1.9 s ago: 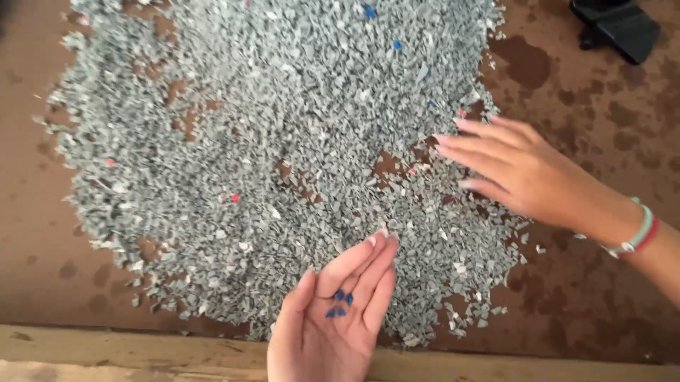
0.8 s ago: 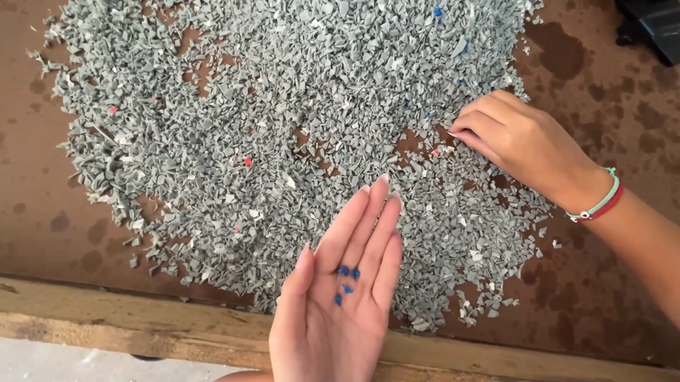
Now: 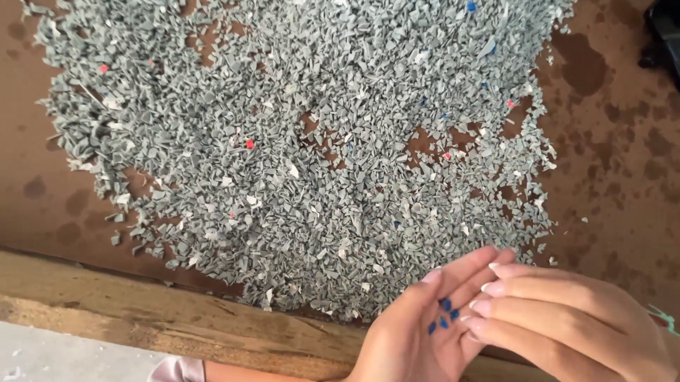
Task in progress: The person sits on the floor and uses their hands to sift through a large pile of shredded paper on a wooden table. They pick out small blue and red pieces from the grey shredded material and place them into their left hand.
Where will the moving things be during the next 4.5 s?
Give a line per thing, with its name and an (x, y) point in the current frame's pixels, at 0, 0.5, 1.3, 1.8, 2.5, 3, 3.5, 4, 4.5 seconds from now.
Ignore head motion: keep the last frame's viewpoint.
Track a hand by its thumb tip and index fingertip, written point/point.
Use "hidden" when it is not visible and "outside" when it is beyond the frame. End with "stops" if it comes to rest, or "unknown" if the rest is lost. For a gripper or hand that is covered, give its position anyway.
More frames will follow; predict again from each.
bunch of blue plastic bits: (443, 315) (435, 315) (413, 303) (309, 285) (333, 286) (335, 288) (337, 287) (402, 287) (429, 296)
left hand: (435, 281)/(493, 256) (427, 282)/(492, 260) (403, 268)/(466, 235) (278, 257)/(328, 198) (300, 260)/(352, 204) (301, 261)/(355, 207) (306, 261)/(360, 207) (390, 254)/(437, 214) (414, 261)/(469, 232)
right hand: (500, 350)/(465, 324) (468, 338)/(443, 331) (560, 226)/(546, 219) (510, 257)/(481, 186) (505, 178)/(506, 170) (503, 174)/(505, 169) (503, 179)/(503, 173) (493, 251)/(505, 238) (490, 307)/(477, 287)

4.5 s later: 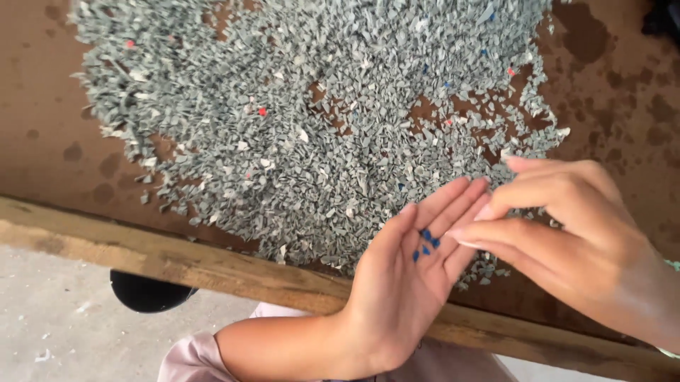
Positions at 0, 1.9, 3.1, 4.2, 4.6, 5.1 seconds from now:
left hand: (411, 210)/(466, 183) outside (317, 182)/(332, 133) (354, 193)/(367, 157) (351, 200)/(372, 157) (326, 126)/(386, 119)
right hand: (484, 253)/(472, 232) (493, 334)/(495, 290) (428, 171)/(382, 98) (404, 72)/(399, 66) (414, 82)/(415, 71) (389, 170)/(385, 152)

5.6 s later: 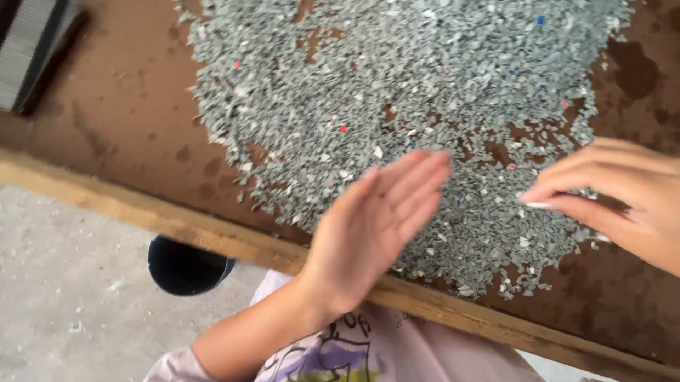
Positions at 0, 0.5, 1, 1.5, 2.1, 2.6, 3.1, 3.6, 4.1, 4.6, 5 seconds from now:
left hand: (377, 170)/(427, 146) (360, 170)/(409, 140) (352, 169)/(399, 138) (348, 165)/(394, 132) (359, 168)/(404, 140) (354, 168)/(400, 140) (354, 169)/(399, 140) (355, 169)/(399, 142) (357, 171)/(399, 142) (359, 170)/(403, 141) (405, 183)/(445, 153)
right hand: (548, 213)/(536, 194) (475, 181)/(465, 122) (525, 172)/(518, 109) (529, 180)/(510, 135) (526, 132)/(516, 115) (522, 116)/(524, 112) (524, 121)/(525, 117) (525, 123)/(524, 116) (525, 122)/(523, 113) (527, 120)/(528, 116) (520, 123)/(517, 114)

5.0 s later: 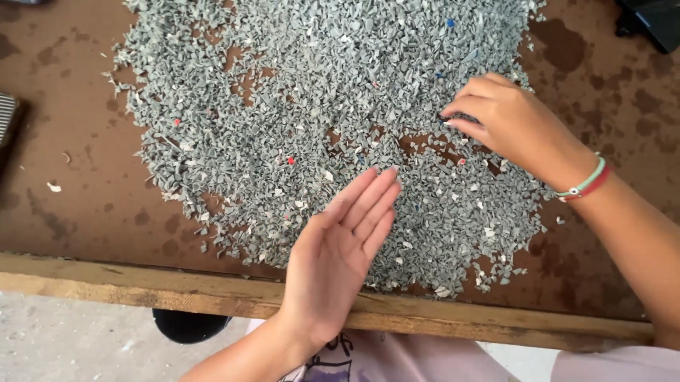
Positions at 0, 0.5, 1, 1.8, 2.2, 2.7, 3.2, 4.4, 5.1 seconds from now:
small blue plastic flake: hidden hidden (451, 121) (340, 243) (266, 236) (265, 229) (261, 227) (261, 226) (276, 230)
left hand: (339, 208)/(376, 171) (335, 208)/(374, 170) (336, 210)/(373, 171) (326, 198)/(374, 175) (242, 193)/(285, 156) (243, 192)/(284, 156) (238, 189)/(278, 154) (234, 191)/(270, 154) (251, 192)/(296, 158)
right hand: (456, 126)/(451, 117) (458, 124)/(457, 119) (463, 124)/(462, 121) (455, 147)/(438, 138) (402, 185)/(379, 129) (427, 179)/(399, 120) (436, 139)/(416, 113) (459, 177)/(453, 158) (417, 194)/(412, 184)

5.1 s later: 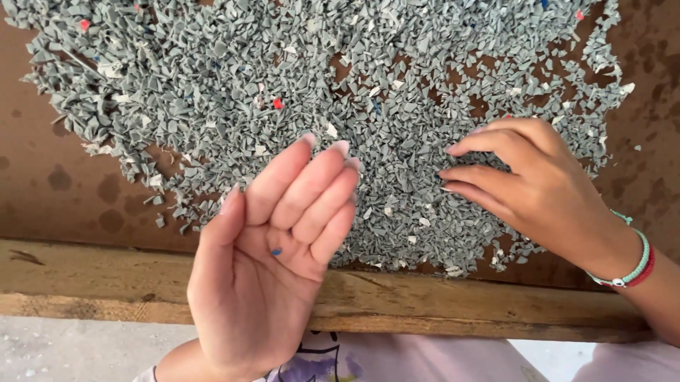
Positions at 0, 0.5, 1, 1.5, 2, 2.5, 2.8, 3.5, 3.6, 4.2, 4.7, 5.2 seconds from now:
small blue plastic flake: (276, 251) (277, 253) (263, 250) (279, 260) (277, 255) (280, 255) (275, 256) (284, 258) (282, 257) (361, 278) (381, 278) (389, 278)
small blue plastic sliver: hidden hidden hidden hidden hidden hidden hidden (428, 187) (428, 187) (454, 219) (418, 235) (424, 237)
left hand: (237, 198)/(307, 145) (239, 198)/(310, 148) (219, 196)/(284, 143) (243, 194)/(314, 144) (237, 186)/(291, 122) (244, 187)/(302, 124) (238, 188)/(297, 123) (249, 190)/(316, 131) (247, 189)/(314, 130) (363, 221)/(406, 179) (386, 214)/(446, 188) (392, 216)/(451, 188)
right hand: (453, 190)/(449, 178) (460, 197)/(460, 187) (461, 202)/(460, 189) (453, 192)/(454, 184) (457, 196)/(452, 181) (440, 193)/(442, 186) (444, 191)/(445, 182) (442, 198)/(432, 187) (444, 196)/(436, 187) (466, 228)/(478, 224) (487, 219)/(477, 217) (444, 264)/(441, 253)

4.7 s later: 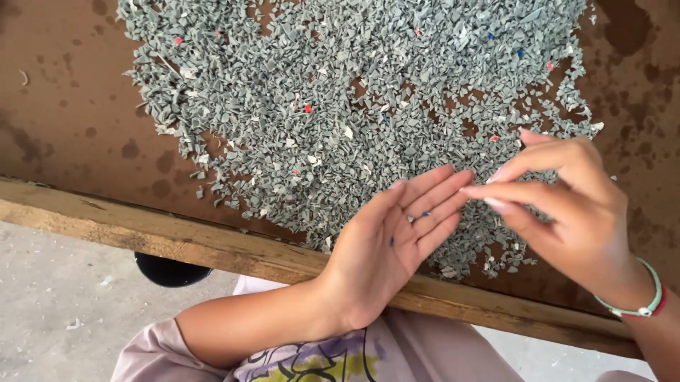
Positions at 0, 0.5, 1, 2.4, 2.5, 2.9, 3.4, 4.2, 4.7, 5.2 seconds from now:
small blue plastic flake: (392, 241) (399, 241) (403, 244) (406, 247) (405, 246) (359, 224) (297, 200) (294, 200) (348, 227) (378, 244)
small blue plastic sliver: (426, 213) (432, 216) hidden hidden hidden (385, 186) (319, 160) (317, 159) (374, 192) (414, 216)
pale whitish plastic shard: hidden hidden hidden hidden hidden hidden (477, 140) (470, 139) (471, 182) (402, 230)
left hand: (401, 184)/(453, 169) (407, 185)/(458, 171) (410, 184)/(463, 174) (411, 189)/(463, 179) (409, 187)/(463, 179) (355, 160)/(401, 137) (276, 138)/(333, 91) (274, 139)/(330, 89) (305, 146)/(353, 87) (318, 145)/(353, 82)
right hand: (487, 198)/(478, 194) (447, 236)/(446, 222) (450, 226)/(447, 218) (442, 233)/(442, 224) (442, 231)/(445, 223) (557, 200)/(579, 189) (497, 147)/(493, 136) (484, 148)/(481, 137) (487, 192)/(478, 177) (496, 212)/(476, 188)

